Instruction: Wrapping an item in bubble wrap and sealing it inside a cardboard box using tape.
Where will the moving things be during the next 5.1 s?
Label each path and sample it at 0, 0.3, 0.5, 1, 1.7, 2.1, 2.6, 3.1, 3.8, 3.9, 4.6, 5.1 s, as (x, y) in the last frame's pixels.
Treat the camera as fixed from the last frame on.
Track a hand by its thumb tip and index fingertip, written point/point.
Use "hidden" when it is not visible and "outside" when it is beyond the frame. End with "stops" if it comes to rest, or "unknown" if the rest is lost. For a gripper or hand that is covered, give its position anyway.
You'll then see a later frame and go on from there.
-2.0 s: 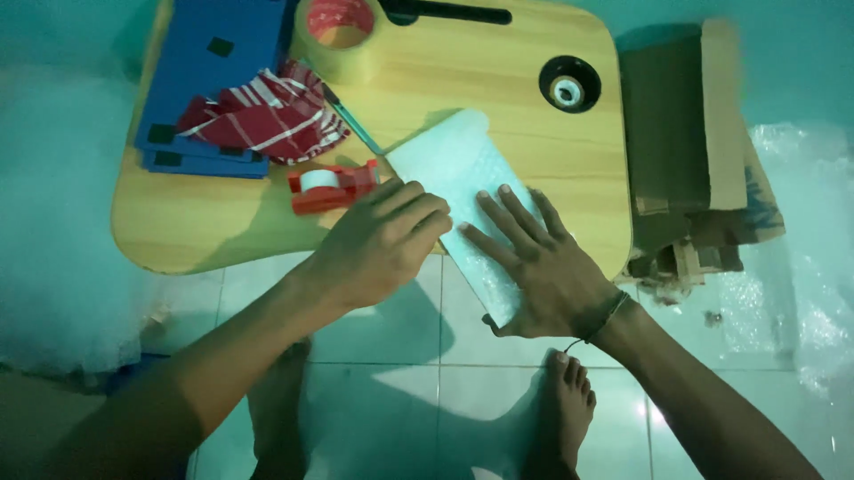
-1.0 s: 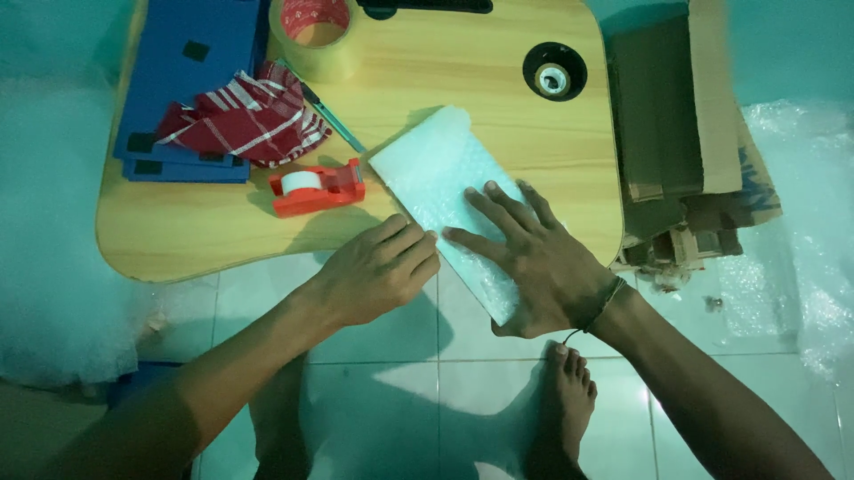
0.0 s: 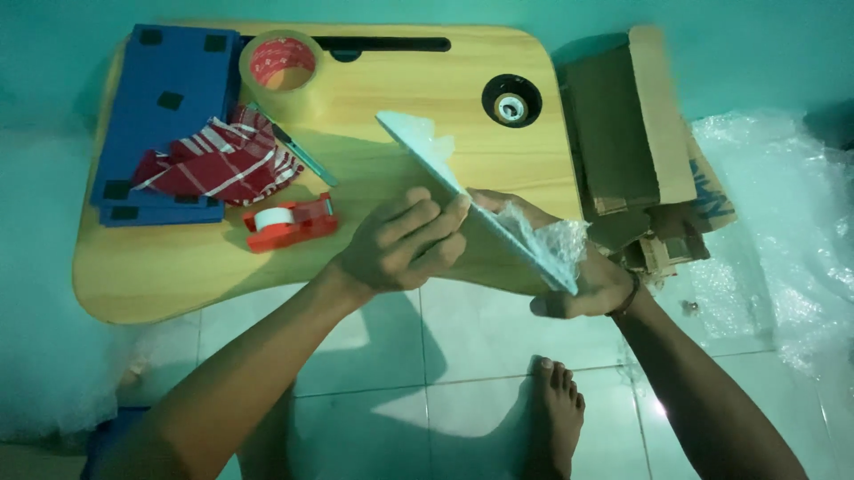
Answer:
bubble-wrapped flat item: (480, 207) (496, 210) (491, 213) (492, 210) (473, 240) (469, 236) (467, 228) (460, 214) (465, 208) (467, 208) (458, 207) (474, 207)
left hand: (467, 233)/(461, 233) (478, 209)/(481, 214) (480, 189)/(479, 201) (479, 192)/(495, 143) (433, 252)/(458, 238) (408, 244)/(432, 225) (452, 306)/(470, 264) (464, 293)/(478, 246) (444, 177)/(444, 138) (442, 180)/(438, 141) (430, 164)/(419, 150) (467, 212)/(447, 163)
right hand: (538, 317)/(488, 217) (561, 284)/(530, 246) (552, 273)/(514, 241) (555, 280)/(529, 252) (523, 362)/(485, 217) (473, 366)/(459, 230) (490, 290)/(505, 223) (503, 265)/(526, 207) (481, 284)/(521, 210) (485, 283)/(518, 203) (498, 267)/(506, 206) (521, 209)/(515, 186)

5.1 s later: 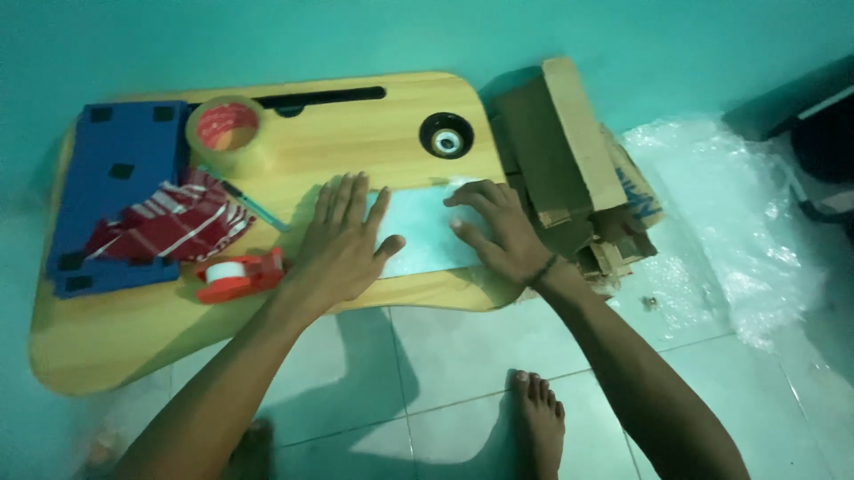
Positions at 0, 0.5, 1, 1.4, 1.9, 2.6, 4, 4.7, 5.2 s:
bubble-wrapped flat item: (414, 231) (419, 237) (419, 237) (419, 237) (419, 237) (419, 237) (449, 250) (429, 248) (415, 248)
folded cardboard box piece: (558, 144) (558, 144) (564, 157) (569, 166) (659, 138) (559, 106) (426, 187) (422, 236) (414, 238)
left hand: (406, 236)/(384, 193) (490, 191)/(472, 125) (613, 192)/(580, 189) (571, 221)/(528, 209) (621, 222)/(612, 202) (517, 296)/(502, 218) (386, 329)/(419, 205) (402, 303)/(414, 223) (400, 279)/(397, 221)
right hand: (452, 226)/(447, 206) (576, 165)/(585, 154) (612, 216)/(623, 174) (616, 215)/(628, 186) (770, 190)/(754, 201) (677, 121)/(666, 117) (523, 199)/(514, 181) (527, 189)/(496, 177) (492, 300)/(494, 163)

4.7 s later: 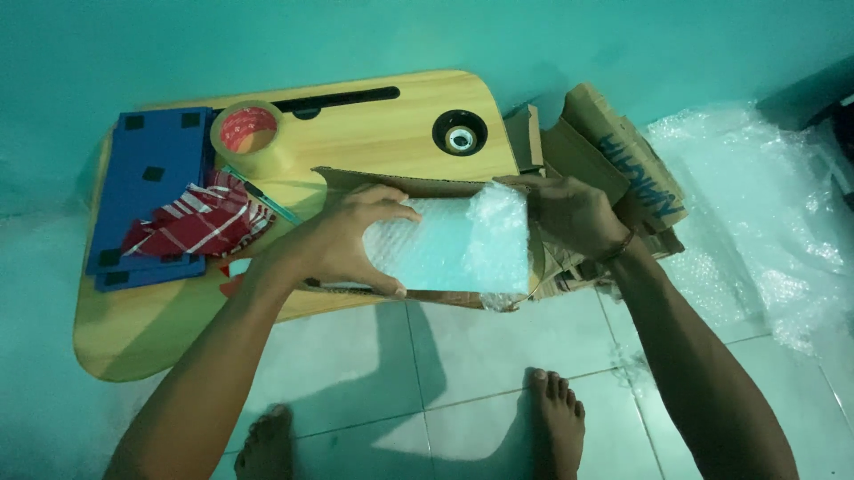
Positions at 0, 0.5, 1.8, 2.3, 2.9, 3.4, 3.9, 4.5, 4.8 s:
bubble-wrapped flat item: (430, 245) (416, 245) (407, 261) (410, 261) (394, 255) (390, 253) (390, 255) (397, 254) (401, 255)
folded cardboard box piece: (427, 233) (415, 235) (408, 245) (409, 247) (395, 246) (390, 243) (393, 242) (398, 242) (400, 241)
left hand: (400, 299)/(416, 220) (399, 276)/(399, 219) (372, 308)/(376, 225) (381, 289)/(376, 239) (348, 273)/(353, 235) (356, 269)/(349, 245) (374, 263)/(377, 210) (393, 307)/(384, 211) (398, 299)/(384, 215)
right hand: (530, 185)/(500, 173) (492, 298)/(494, 159) (470, 309)/(469, 233) (467, 282)/(469, 243) (469, 273)/(468, 252) (413, 282)/(426, 208) (406, 274)/(414, 218) (405, 278)/(414, 217) (407, 277)/(418, 209)

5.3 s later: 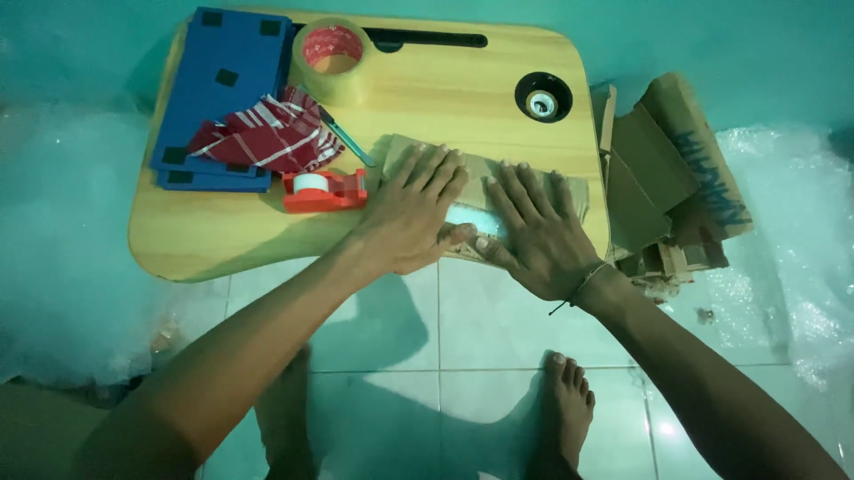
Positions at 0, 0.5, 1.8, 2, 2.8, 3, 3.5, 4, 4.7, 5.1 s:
bubble-wrapped flat item: (470, 219) (484, 222) (535, 262) (549, 263) (549, 259) (546, 259) (538, 258) (531, 256) (546, 240) (603, 192)
folded cardboard box piece: (476, 203) (483, 210) (494, 245) (503, 244) (504, 240) (501, 238) (497, 242) (486, 242) (504, 226) (560, 214)
left hand: (479, 231)/(461, 165) (490, 259)/(477, 174) (518, 330)/(563, 193) (536, 312)/(579, 211) (554, 300)/(569, 221) (554, 296)/(572, 218) (553, 297)/(554, 226) (523, 307)/(560, 220) (514, 269)/(564, 218) (536, 257)/(613, 179)
right hand: (480, 246)/(492, 183) (489, 274)/(499, 176) (581, 288)/(553, 318) (586, 286)/(555, 315) (590, 270)/(567, 305) (586, 269)/(564, 312) (541, 318)/(570, 208) (538, 294)/(566, 195) (576, 316)/(618, 199) (645, 201)/(637, 163)

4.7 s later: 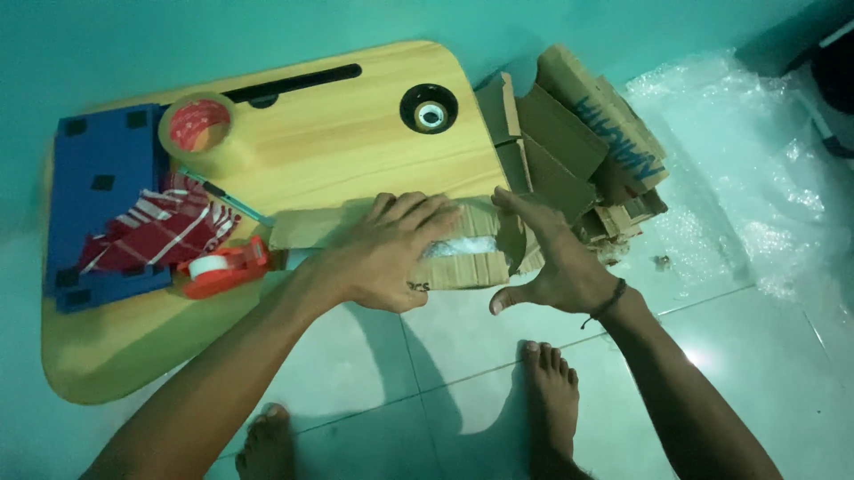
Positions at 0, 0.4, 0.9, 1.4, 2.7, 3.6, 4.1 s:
bubble-wrapped flat item: (443, 248) (467, 195) (473, 202) (482, 225) (462, 202) (385, 238) (374, 241)
folded cardboard box piece: (398, 247) (434, 228) (425, 232) (436, 247) (412, 219) (374, 230) (377, 229)
left hand: (418, 288)/(455, 221) (410, 281)/(469, 180) (382, 301)/(455, 206) (391, 315)/(488, 198) (465, 250)/(454, 157) (403, 275)/(380, 207) (384, 246)/(381, 203)
right hand: (494, 314)/(500, 189) (503, 193)/(494, 154) (501, 197)/(504, 196) (525, 201)/(550, 199) (488, 201)/(485, 231) (468, 197)/(502, 233) (390, 248)/(389, 197)

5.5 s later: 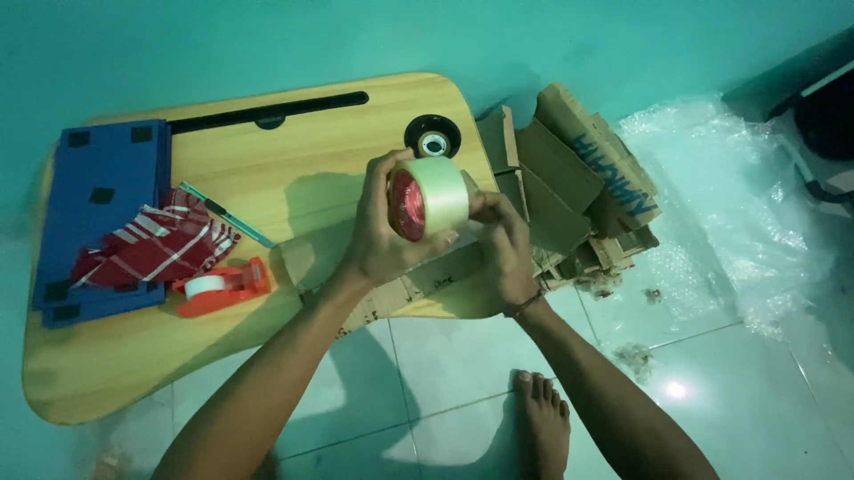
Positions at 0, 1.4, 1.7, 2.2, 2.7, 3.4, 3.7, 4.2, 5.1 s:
large clear packing tape roll: (428, 197) (417, 216) (417, 221) (418, 225) (423, 230) (421, 228) (416, 225) (421, 224) (414, 217)
left hand: (458, 243)/(411, 153) (404, 248)/(416, 241) (407, 255)/(415, 246) (410, 260)/(415, 257) (410, 262)/(419, 264) (413, 271)/(417, 261) (407, 269)/(400, 238) (398, 275)/(423, 258) (398, 277)/(421, 267)
right hand: (500, 224)/(467, 206) (439, 247)/(418, 245) (449, 241)/(429, 251) (454, 234)/(450, 238) (457, 238)/(456, 235) (472, 242)/(441, 239) (456, 246)/(422, 238) (445, 251)/(438, 226) (420, 252)/(404, 244)

